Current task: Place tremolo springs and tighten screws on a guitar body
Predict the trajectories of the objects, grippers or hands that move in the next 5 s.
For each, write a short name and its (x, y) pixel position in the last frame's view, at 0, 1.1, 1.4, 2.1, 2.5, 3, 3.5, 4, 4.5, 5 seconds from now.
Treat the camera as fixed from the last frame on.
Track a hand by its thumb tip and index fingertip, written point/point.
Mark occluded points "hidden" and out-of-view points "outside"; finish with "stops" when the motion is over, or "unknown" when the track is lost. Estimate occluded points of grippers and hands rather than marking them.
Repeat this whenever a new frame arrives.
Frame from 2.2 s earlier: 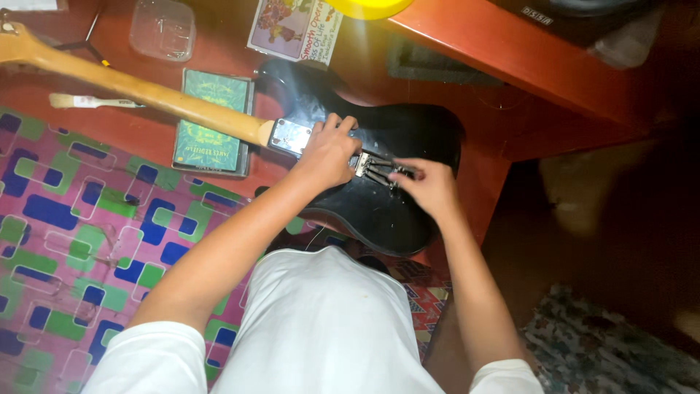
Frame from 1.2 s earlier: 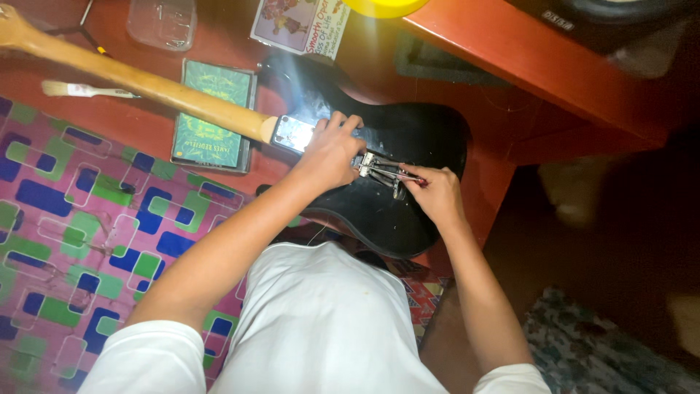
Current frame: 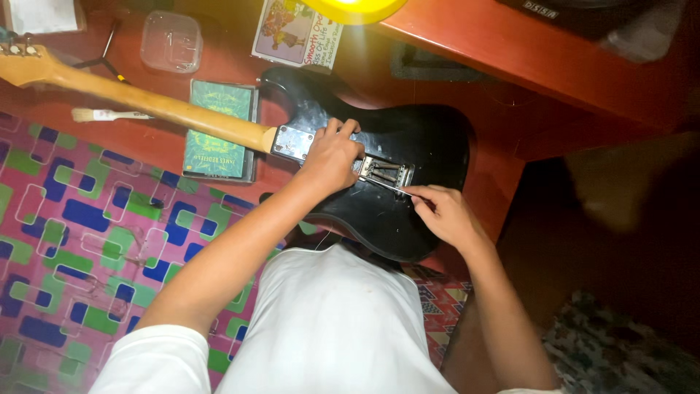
red-handled screwdriver: (401, 192) (411, 192) (408, 196) (408, 193) (411, 194) (410, 196) (406, 190) (416, 173) (409, 172) (409, 171)
right hand: (415, 199)/(403, 191) (428, 203)/(429, 193) (419, 207)/(422, 199) (424, 207)/(425, 197) (426, 207)/(431, 203) (421, 202)/(412, 212) (415, 202)/(410, 185) (429, 184)/(425, 178) (422, 177)/(417, 171) (423, 178)/(420, 174)

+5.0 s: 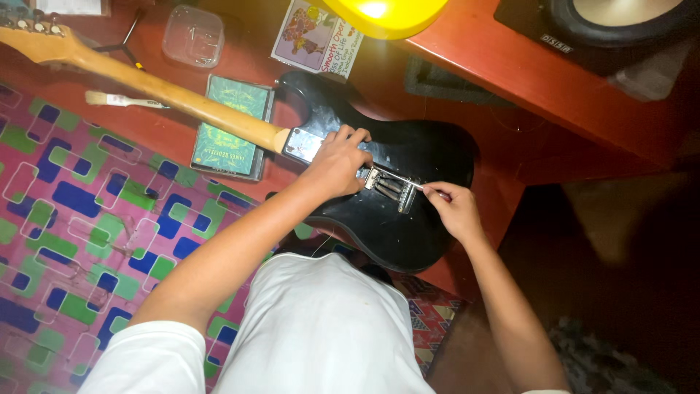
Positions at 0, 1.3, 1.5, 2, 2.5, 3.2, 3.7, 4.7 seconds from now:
red-handled screwdriver: (413, 184) (416, 186) (414, 187) (413, 185) (408, 187) (403, 203) stops
right hand: (426, 192)/(423, 188) (431, 195)/(433, 181) (424, 197)/(424, 193) (427, 188)/(428, 190) (415, 193)/(413, 190) (411, 208)/(404, 202) (411, 207)/(405, 202) (420, 210)/(419, 203)

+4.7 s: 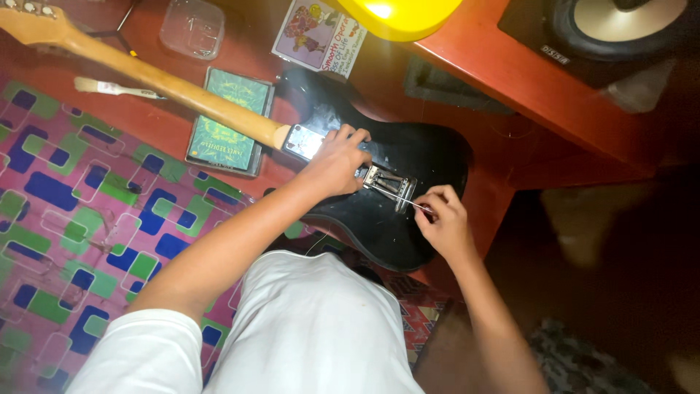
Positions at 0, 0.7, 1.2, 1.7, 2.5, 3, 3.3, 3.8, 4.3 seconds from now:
red-handled screwdriver: (405, 200) (406, 200) (408, 203) (408, 207) (409, 210) (425, 180) (424, 180) (400, 182) (402, 182)
right hand: (417, 210)/(416, 204) (424, 205)/(425, 194) (421, 215)/(423, 203) (420, 216)/(416, 222) (417, 210)/(416, 229) (435, 191)/(432, 177) (428, 193)/(432, 186) (397, 202)/(407, 187) (402, 200)/(411, 187)

